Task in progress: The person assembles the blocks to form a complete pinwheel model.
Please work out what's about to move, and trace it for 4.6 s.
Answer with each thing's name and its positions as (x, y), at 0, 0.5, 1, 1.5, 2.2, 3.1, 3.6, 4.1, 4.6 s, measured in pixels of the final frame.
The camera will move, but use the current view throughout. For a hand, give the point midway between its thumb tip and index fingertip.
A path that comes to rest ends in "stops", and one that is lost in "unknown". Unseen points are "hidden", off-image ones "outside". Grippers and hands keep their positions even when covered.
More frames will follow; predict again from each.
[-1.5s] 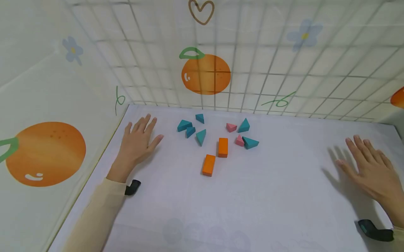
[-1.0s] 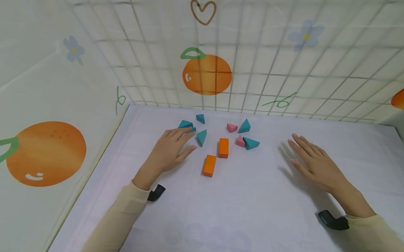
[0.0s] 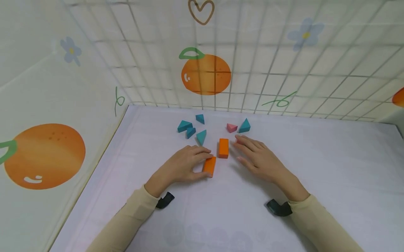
orange rectangular block: (210, 167) (210, 167) (210, 165) (210, 163) (211, 163) (212, 163) (215, 164) stops
right hand: (234, 151) (226, 155) (224, 157) (226, 155) (226, 156) (226, 155) (225, 157) stops

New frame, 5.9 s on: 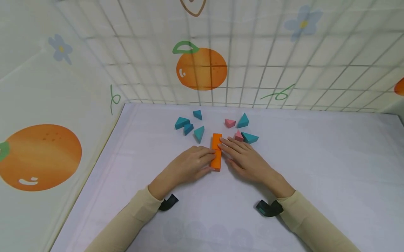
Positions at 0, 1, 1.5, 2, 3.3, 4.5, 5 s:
small pink triangular block: (238, 136) hidden hidden (233, 137) (224, 131) (216, 130) (216, 130)
right hand: (222, 153) (235, 142) (235, 143) (236, 142) (225, 133) (218, 134) unknown

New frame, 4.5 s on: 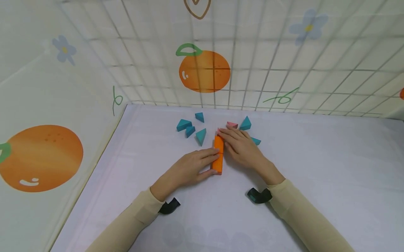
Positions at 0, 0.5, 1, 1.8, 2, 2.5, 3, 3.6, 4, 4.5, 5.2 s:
teal triangular block: hidden hidden hidden hidden hidden hidden hidden hidden (247, 141) (247, 140) (238, 137)

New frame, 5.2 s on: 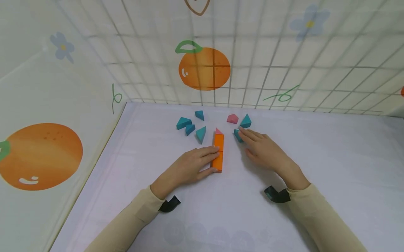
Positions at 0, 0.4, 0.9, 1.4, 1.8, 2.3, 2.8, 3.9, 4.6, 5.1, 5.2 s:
teal triangular block: (238, 135) (232, 135) (232, 133) (228, 131) (227, 130) (225, 130) (225, 131) (223, 130) stops
right hand: (241, 141) (235, 140) (235, 136) (232, 140) (231, 140) (230, 141) (231, 138) (228, 139) (226, 137) stops

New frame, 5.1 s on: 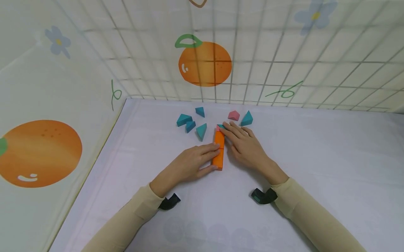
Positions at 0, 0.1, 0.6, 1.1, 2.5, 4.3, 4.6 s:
right hand: (225, 135) (225, 135) (225, 135) (225, 135) (231, 120) (229, 126) (229, 125)

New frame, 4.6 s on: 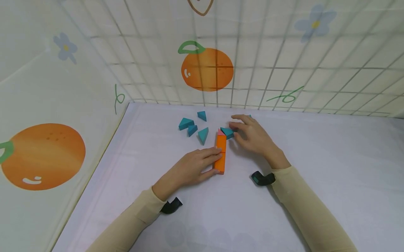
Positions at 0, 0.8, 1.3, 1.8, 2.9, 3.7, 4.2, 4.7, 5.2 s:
small pink triangular block: (232, 126) (228, 126) (225, 127) (224, 128) (223, 129) (223, 129) (223, 128) (223, 129) hidden
right hand: (231, 129) (227, 128) (224, 133) stops

